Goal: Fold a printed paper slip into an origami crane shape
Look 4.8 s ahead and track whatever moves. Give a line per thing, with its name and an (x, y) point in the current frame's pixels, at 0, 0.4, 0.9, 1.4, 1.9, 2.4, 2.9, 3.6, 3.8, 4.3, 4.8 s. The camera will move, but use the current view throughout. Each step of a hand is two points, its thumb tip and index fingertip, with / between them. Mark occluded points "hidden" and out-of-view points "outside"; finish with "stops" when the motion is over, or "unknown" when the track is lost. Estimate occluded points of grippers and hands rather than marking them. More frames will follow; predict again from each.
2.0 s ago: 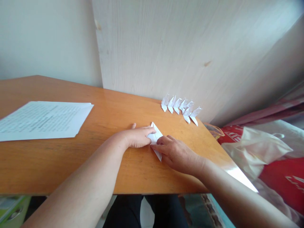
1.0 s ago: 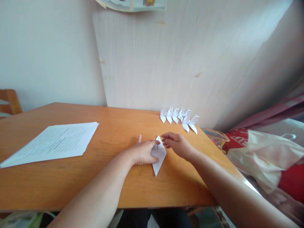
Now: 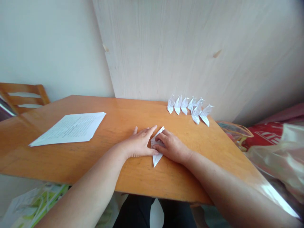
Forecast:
left hand: (159, 154)/(158, 126) (158, 156)/(154, 127) (156, 160)/(152, 128) (155, 164)/(155, 129) (154, 164)/(161, 130) (152, 162)/(164, 130) (155, 162)/(159, 130) (152, 168)/(165, 131) (155, 161)/(161, 129) (157, 170)/(161, 129) (159, 160)/(155, 127)
right hand: (156, 146)/(156, 143) (155, 146)/(156, 143) (155, 146)/(156, 143) (155, 146)/(157, 143) (155, 147)/(153, 140) (154, 147)/(151, 137) (155, 147)/(156, 143) (155, 146)/(153, 140) (156, 146)/(157, 143) (156, 147)/(155, 141) (156, 147)/(157, 143)

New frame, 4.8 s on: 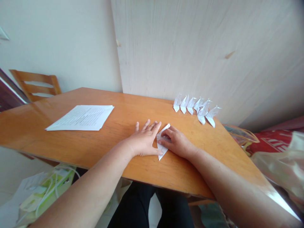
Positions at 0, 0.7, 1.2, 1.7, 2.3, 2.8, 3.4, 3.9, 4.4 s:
white printed origami paper, partly folded: (163, 142) (164, 141) (164, 140) (164, 140) (164, 141) (166, 140) (172, 136) (173, 136) (173, 139)
left hand: (164, 153)/(161, 122) (158, 116)/(157, 108) (168, 140)/(167, 135) (164, 143)/(164, 132) (164, 143)/(160, 131) (168, 139)/(165, 117) (177, 134)/(177, 133) (179, 134)/(176, 137) (180, 137)/(176, 140)
right hand: (161, 141)/(162, 139) (168, 137)/(162, 135) (171, 135)/(165, 130) (176, 128)/(175, 128) (170, 131)/(171, 132) (172, 126)/(174, 123) (172, 126)/(169, 126) (178, 121)/(178, 123) (199, 108)/(191, 113)

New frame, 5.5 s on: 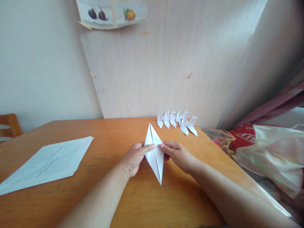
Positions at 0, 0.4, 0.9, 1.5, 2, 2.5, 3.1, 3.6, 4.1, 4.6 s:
white printed origami paper, partly folded: (155, 151) (154, 148) (148, 143) (142, 140) (141, 139) (140, 139) (156, 150) (149, 145) (142, 140) (148, 144)
left hand: (156, 145)/(159, 146) (156, 144)/(156, 144) (149, 138)/(148, 140) (143, 137)/(143, 137) (142, 136)/(141, 136) (141, 135)/(140, 136) (156, 145)/(158, 146) (150, 140)/(149, 142) (142, 136)/(141, 138) (150, 140)/(151, 142)
right hand: (159, 145)/(162, 155) (157, 149)/(153, 156) (152, 158)/(155, 164) (151, 157)/(157, 168) (151, 157)/(157, 166) (156, 152)/(161, 162) (155, 152)/(151, 155) (152, 158)/(156, 165) (153, 157)/(158, 165) (159, 144)/(160, 152)

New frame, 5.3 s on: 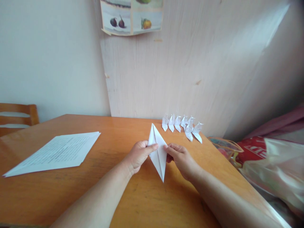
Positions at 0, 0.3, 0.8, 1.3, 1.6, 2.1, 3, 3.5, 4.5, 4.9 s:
white printed origami paper, partly folded: (158, 150) (157, 149) (158, 149) (161, 149) (161, 149) (165, 149) (164, 155) (163, 158) (166, 152) (166, 142)
left hand: (160, 144)/(162, 147) (159, 144)/(161, 146) (159, 144)/(161, 145) (160, 145)/(160, 145) (159, 146)/(157, 146) (162, 143)/(158, 143) (155, 135)/(152, 137) (151, 134)/(148, 136) (149, 129)/(147, 135) (170, 141)/(170, 148)
right hand: (164, 146)/(166, 156) (169, 140)/(167, 151) (167, 142)/(165, 154) (160, 152)/(157, 151) (160, 150)/(156, 147) (165, 147)/(162, 147) (161, 152)/(160, 154) (159, 155)/(159, 158) (162, 150)/(161, 152) (163, 150)/(165, 152)

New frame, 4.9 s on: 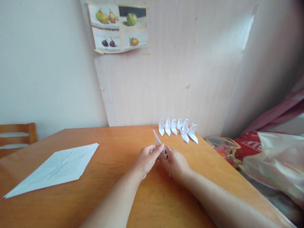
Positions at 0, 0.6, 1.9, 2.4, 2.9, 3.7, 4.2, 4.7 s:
white printed origami paper, partly folded: (161, 146) (157, 150) (162, 152) (160, 149) (156, 148) (157, 167) (163, 165) (162, 164)
left hand: (163, 146)/(165, 153) (154, 148)/(156, 148) (162, 156)/(161, 142) (159, 151)/(154, 140) (151, 139)/(152, 140) (161, 154)/(158, 160) (160, 158)/(162, 158) (154, 168)/(162, 165)
right hand: (159, 155)/(162, 156) (167, 143)/(165, 145) (170, 144)/(169, 136) (170, 143)/(170, 135) (167, 144)/(168, 137) (166, 160)/(167, 162) (169, 161)/(166, 159) (171, 160)/(164, 150)

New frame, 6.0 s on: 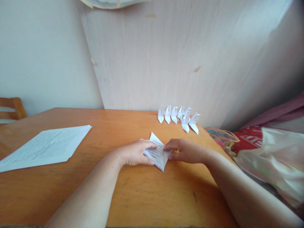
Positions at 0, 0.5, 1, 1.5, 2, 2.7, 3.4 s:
left hand: (153, 165)/(158, 150) (155, 164)/(157, 145) (153, 150)/(158, 147) (155, 146)/(158, 148) (149, 151)/(157, 141) (152, 149)/(156, 136) (149, 139)/(149, 140)
right hand: (170, 158)/(163, 156) (167, 153)/(163, 154) (165, 144)/(166, 149) (166, 148)/(169, 149) (166, 146)/(168, 150) (166, 148)/(164, 149) (165, 144)/(165, 144)

